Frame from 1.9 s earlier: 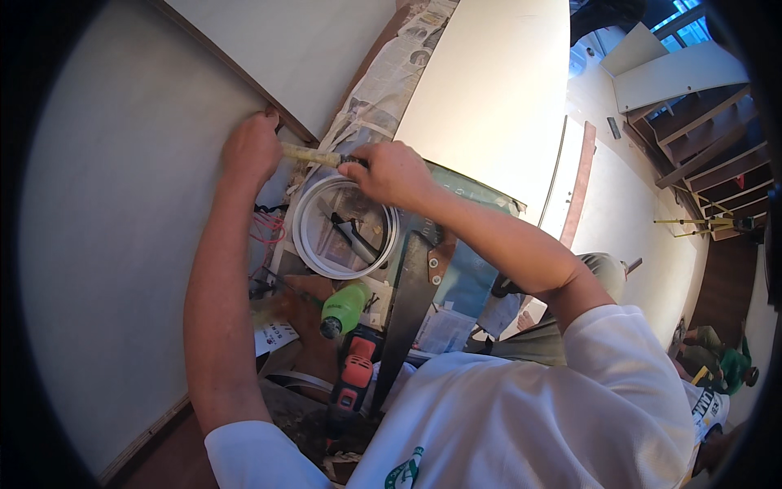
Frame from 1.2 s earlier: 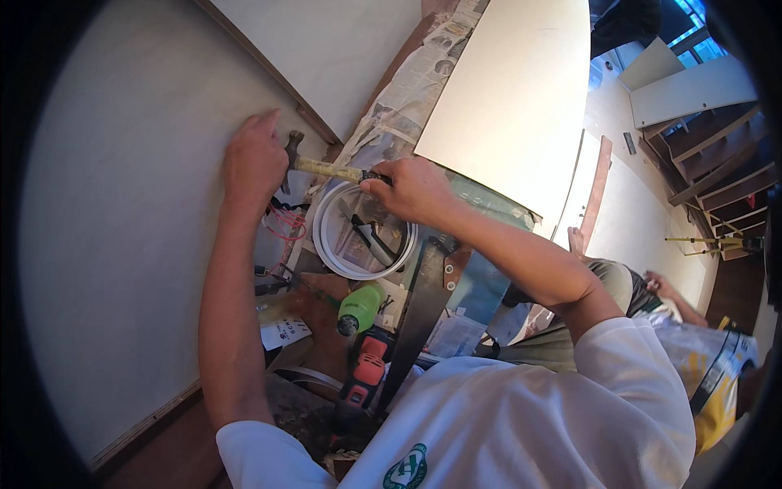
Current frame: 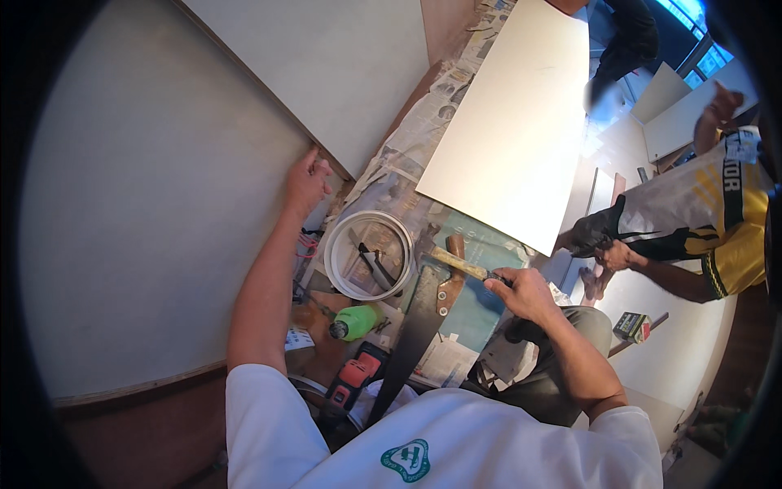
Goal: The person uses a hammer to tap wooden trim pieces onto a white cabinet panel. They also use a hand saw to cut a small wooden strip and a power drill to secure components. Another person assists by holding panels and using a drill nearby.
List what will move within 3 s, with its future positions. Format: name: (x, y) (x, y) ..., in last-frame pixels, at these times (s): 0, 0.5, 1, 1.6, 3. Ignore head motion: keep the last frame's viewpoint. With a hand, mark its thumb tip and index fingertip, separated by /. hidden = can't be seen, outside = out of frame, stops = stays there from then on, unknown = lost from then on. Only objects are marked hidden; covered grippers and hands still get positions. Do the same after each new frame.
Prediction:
claw hammer with yellowish handle: (466, 267) (484, 271) (484, 270) (489, 261) (400, 262)
short thin wooden strip: (332, 165) (331, 168) (333, 177) (272, 112) (237, 79)
left hand: (326, 160)/(319, 149) (322, 176)/(314, 156) (316, 179)/(314, 173) (238, 108)/(241, 99) (230, 81)/(214, 57)
right hand: (488, 285)/(496, 277) (503, 288)/(508, 279) (504, 287)/(509, 277) (508, 279)/(514, 269) (422, 296)/(436, 281)

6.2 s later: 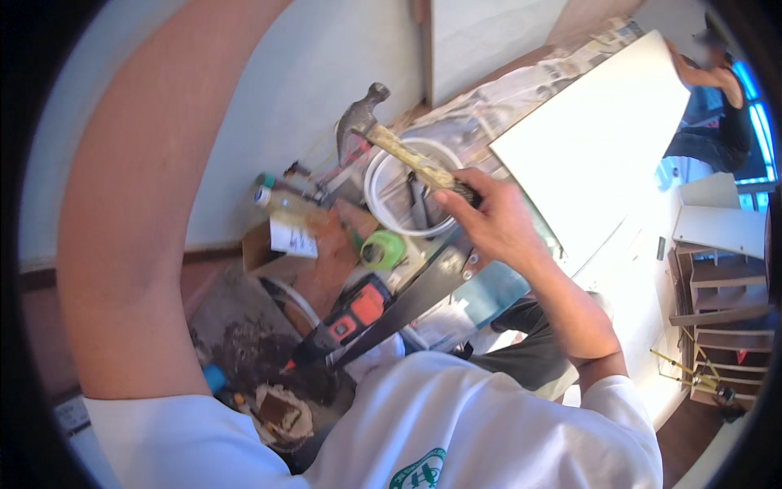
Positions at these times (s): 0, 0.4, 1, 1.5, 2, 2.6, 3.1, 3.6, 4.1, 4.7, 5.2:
claw hammer with yellowish handle: (415, 160) (411, 81) (396, 73) (404, 50) (425, 40) (549, 236) (563, 265) (565, 258) (555, 227) outside outside
right hand: (440, 198)/(451, 185) (435, 111)/(445, 115) (430, 98)/(445, 102) (434, 82)/(448, 87) (450, 83)/(464, 94) (557, 276)/(559, 268) (563, 298)/(561, 294) (563, 297)/(564, 292) (561, 276)/(564, 268) (528, 41)/outside outside

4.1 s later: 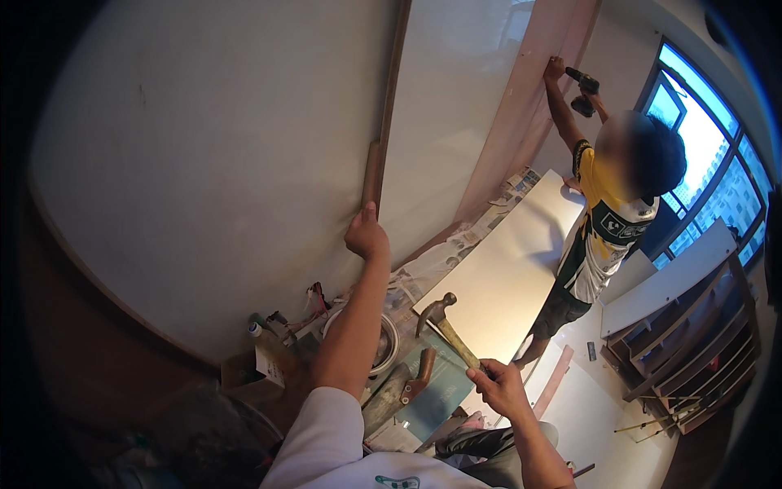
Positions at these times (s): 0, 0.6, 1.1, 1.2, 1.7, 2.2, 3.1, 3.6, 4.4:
claw hammer with yellowish handle: (459, 346) (390, 212) (394, 193) (398, 192) (381, 201) (380, 208) (385, 224) (495, 371) (483, 401)
short thin wooden strip: (371, 181) (377, 170) (382, 173) (383, 172) (379, 174) (379, 177) (371, 173) (395, 126) (356, 159)
left hand: (369, 204)/(366, 211) (367, 194)/(368, 203) (375, 194)/(371, 209) (376, 194)/(372, 210) (375, 194)/(371, 208) (368, 204)/(370, 208) (364, 194)/(363, 200) (393, 120)/(390, 163) (366, 179)/(343, 189)
right hand: (470, 373)/(474, 372) (423, 242)/(417, 214) (430, 218)/(414, 189) (431, 219)/(416, 190) (419, 224)/(411, 198) (410, 230)/(400, 205) (420, 250)/(417, 226) (505, 393)/(508, 378) (495, 420)/(495, 409)

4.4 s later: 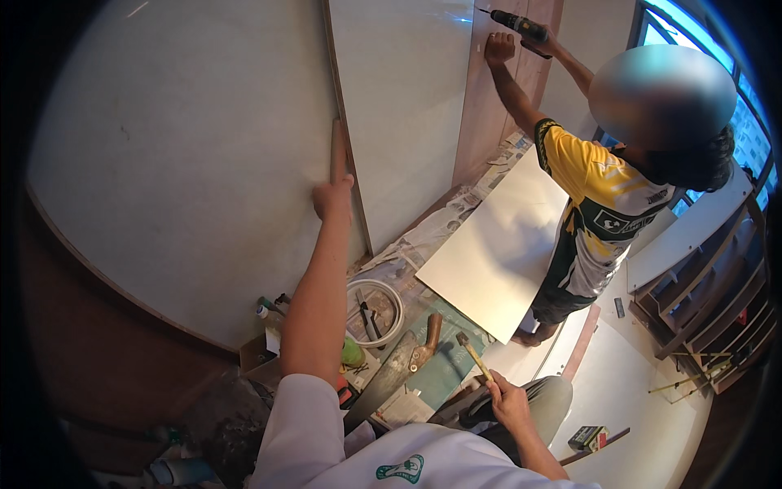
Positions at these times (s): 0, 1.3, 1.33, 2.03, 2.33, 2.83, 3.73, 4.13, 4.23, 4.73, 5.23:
claw hammer with yellowish handle: (480, 366) (490, 363) (487, 360) (467, 364) (465, 367) (467, 373) (383, 112) (343, 120) (340, 124) (336, 118) (344, 110)
short thin wooden strip: (338, 156) (292, 126) (290, 112) (283, 74) (278, 58) (328, 50) (318, 72) (314, 101) (313, 102) (315, 103) (321, 99)
left hand: (349, 173)/(334, 185) (268, 157)/(259, 156) (262, 146)/(253, 144) (268, 90)/(270, 79) (297, 94)/(283, 84) (344, 74)/(334, 76) (344, 98)/(338, 94) (343, 117)/(338, 117) stops
right hand: (491, 384)/(494, 373) (499, 382)/(500, 371) (498, 382)/(499, 371) (480, 388)/(482, 376) (477, 388)/(481, 376) (478, 395)/(483, 382) (420, 147)/(414, 112) (378, 135)/(367, 114) (377, 140)/(367, 120) (367, 137)/(366, 122) (369, 130)/(369, 113)

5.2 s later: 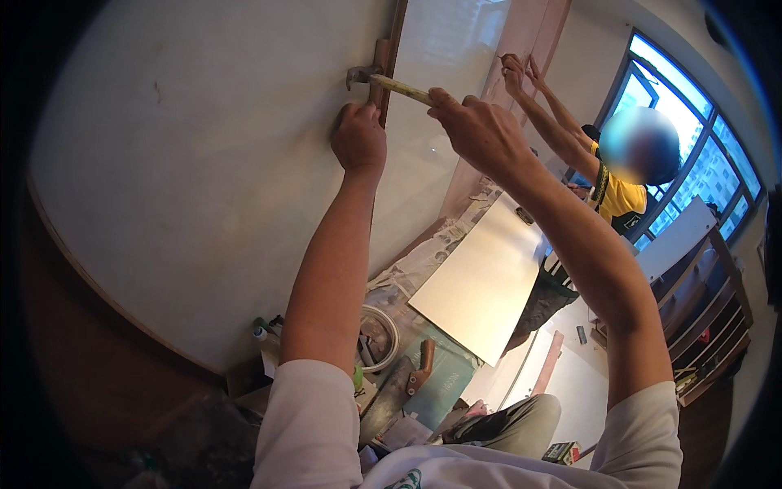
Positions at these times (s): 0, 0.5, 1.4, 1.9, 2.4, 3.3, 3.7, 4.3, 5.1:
claw hammer with yellowish handle: (409, 92) (409, 80) (408, 113) (405, 131) (403, 120) (411, 60) (459, 141) (514, 373) (509, 388)
left hand: (374, 112)/(371, 110) (375, 110)/(373, 109) (357, 127)/(357, 124) (306, 180)/(301, 182) (311, 175)/(305, 178) (314, 175)/(308, 180) (316, 155)/(317, 144) (389, 40)/(372, 32) (388, 36)/(357, 24)
right hand: (433, 119)/(433, 103) (437, 103)/(441, 90) (437, 131)/(435, 120) (428, 150)/(433, 139) (429, 140)/(434, 126) (441, 82)/(449, 76) (490, 184)/(496, 169) (518, 392)/(516, 391) (516, 407)/(514, 409)

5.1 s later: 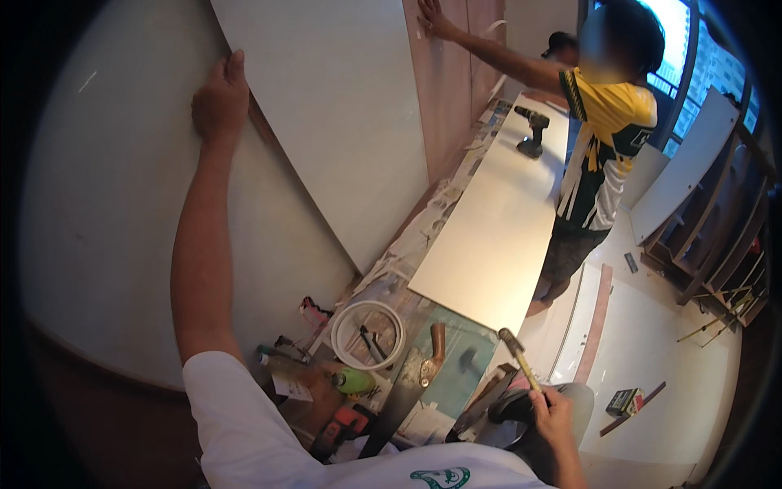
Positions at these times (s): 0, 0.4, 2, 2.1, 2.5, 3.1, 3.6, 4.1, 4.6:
claw hammer with yellowish handle: (527, 369) (509, 365) (470, 308) (461, 308) (307, 196) (253, 100) (254, 106) (266, 160) (262, 103)
right hand: (533, 392)/(535, 392) (518, 387)/(521, 382) (475, 332)/(488, 324) (466, 332)/(478, 325) (295, 218)/(317, 211) (246, 117)/(264, 122) (250, 126)/(268, 129) (264, 190)/(280, 193) (266, 129)/(281, 127)

